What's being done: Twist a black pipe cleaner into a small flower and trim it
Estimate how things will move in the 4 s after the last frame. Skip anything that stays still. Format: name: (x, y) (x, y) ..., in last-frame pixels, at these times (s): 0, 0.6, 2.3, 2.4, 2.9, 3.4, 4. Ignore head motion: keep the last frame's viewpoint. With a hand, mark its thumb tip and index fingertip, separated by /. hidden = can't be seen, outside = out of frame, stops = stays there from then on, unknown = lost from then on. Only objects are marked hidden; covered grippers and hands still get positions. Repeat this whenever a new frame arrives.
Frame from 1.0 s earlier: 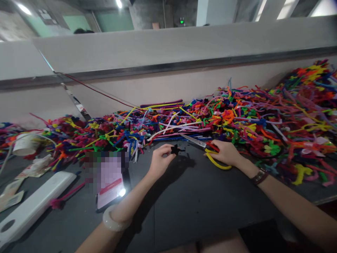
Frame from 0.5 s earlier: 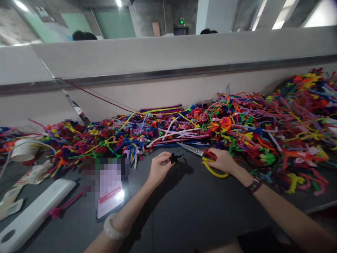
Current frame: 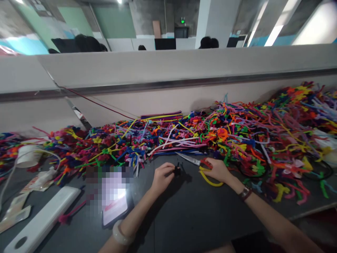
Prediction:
black pipe cleaner flower: (177, 171) (173, 168) (163, 164) stops
red and yellow scissors: (201, 165) (200, 165) (196, 197) stops
left hand: (173, 172)/(178, 172) (171, 170)/(172, 173) (164, 167)/(169, 164) stops
right hand: (202, 170)/(205, 166) (201, 170)/(206, 166) (195, 201)/(199, 208) (194, 202)/(198, 208) (192, 207)/(197, 209) (191, 206)/(196, 209) (190, 206)/(196, 209)

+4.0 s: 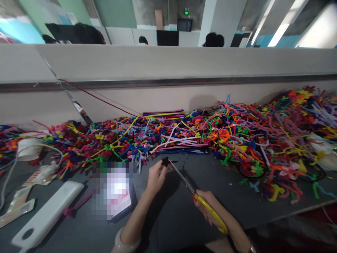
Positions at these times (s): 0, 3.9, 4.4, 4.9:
left hand: (167, 165)/(170, 162) (165, 165)/(164, 169) stops
right hand: (192, 203)/(197, 206) (198, 210)/(198, 211) (205, 208)/(196, 201) unknown

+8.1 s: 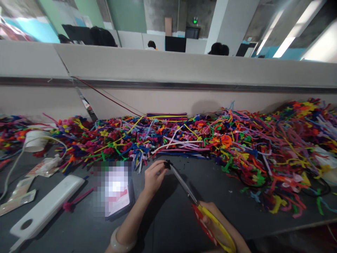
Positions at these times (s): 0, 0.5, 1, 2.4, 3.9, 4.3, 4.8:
black pipe cleaner flower: (167, 164) (168, 165) (168, 166) (169, 165) (169, 167) (174, 171) (183, 173)
red and yellow scissors: (198, 206) (202, 200) hidden (195, 207) (214, 188) (214, 177) (216, 175)
left hand: (165, 168)/(167, 169) (164, 168)/(166, 170) (164, 168)/(166, 169) (165, 168)/(166, 170) (165, 169)/(167, 170) (172, 174)/(172, 174) (183, 175)/(182, 176)
right hand: (204, 219)/(199, 221) (219, 239)/(195, 201) unknown

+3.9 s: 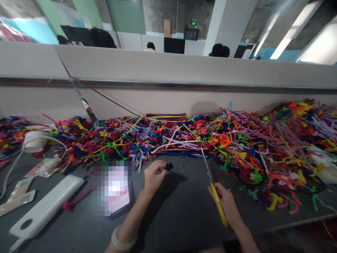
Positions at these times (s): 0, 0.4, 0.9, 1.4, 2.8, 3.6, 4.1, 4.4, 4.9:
black pipe cleaner flower: (169, 167) (173, 170) (182, 172) (182, 163) (180, 166) (180, 167) (181, 167) (181, 169) (181, 164)
red and yellow scissors: (213, 186) (213, 176) stops
left hand: (164, 168)/(166, 169) (172, 173)/(172, 173) (183, 174)/(181, 175) (181, 165)/(180, 162) (180, 166)/(179, 164) (180, 167)/(179, 166) (181, 167)/(180, 166) (182, 169)/(181, 169) (180, 166)/(178, 162)
right hand: (209, 191)/(211, 193) (216, 180)/(219, 176) (187, 170)/(185, 172) (185, 162)/(184, 164) (182, 169)/(182, 168) (182, 168)/(182, 169) (184, 165)/(183, 167) stops

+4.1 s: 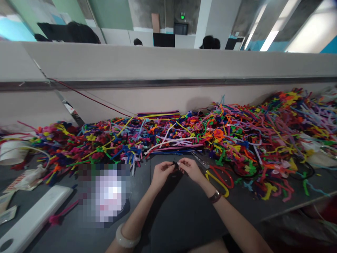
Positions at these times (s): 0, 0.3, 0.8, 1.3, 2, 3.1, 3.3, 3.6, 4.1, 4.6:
black pipe cleaner flower: (176, 166) (176, 168) (175, 164) (175, 164) (176, 164) (173, 161) (173, 163) (169, 160) (169, 161) (170, 166)
red and yellow scissors: (210, 169) (210, 169) (210, 169) (210, 169) (210, 169) (209, 170) (209, 171) (221, 173) (207, 193) (204, 197)
left hand: (175, 166)/(174, 165) (176, 168)/(176, 168) (174, 165)/(173, 162) (175, 166)/(174, 164) (176, 167)/(177, 165) (170, 164)/(171, 161) (172, 164)/(174, 162) (169, 162)/(168, 161) (167, 160)/(169, 159) (168, 162)/(172, 162)
right hand: (178, 163)/(178, 165) (177, 165)/(178, 166) (177, 164)/(178, 165) (177, 165)/(178, 167) (180, 165)/(178, 161) (215, 179)/(215, 170) (214, 179)/(215, 170) (218, 175)/(219, 180) (211, 198)/(210, 202) (204, 202)/(209, 209)

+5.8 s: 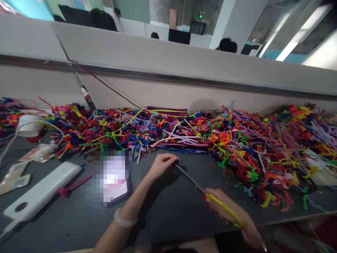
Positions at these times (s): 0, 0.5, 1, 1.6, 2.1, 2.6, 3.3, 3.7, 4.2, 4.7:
red and yellow scissors: (206, 194) (206, 194) (205, 193) (205, 192) (207, 190) (205, 191) (205, 192) (206, 189) (209, 194) (213, 185)

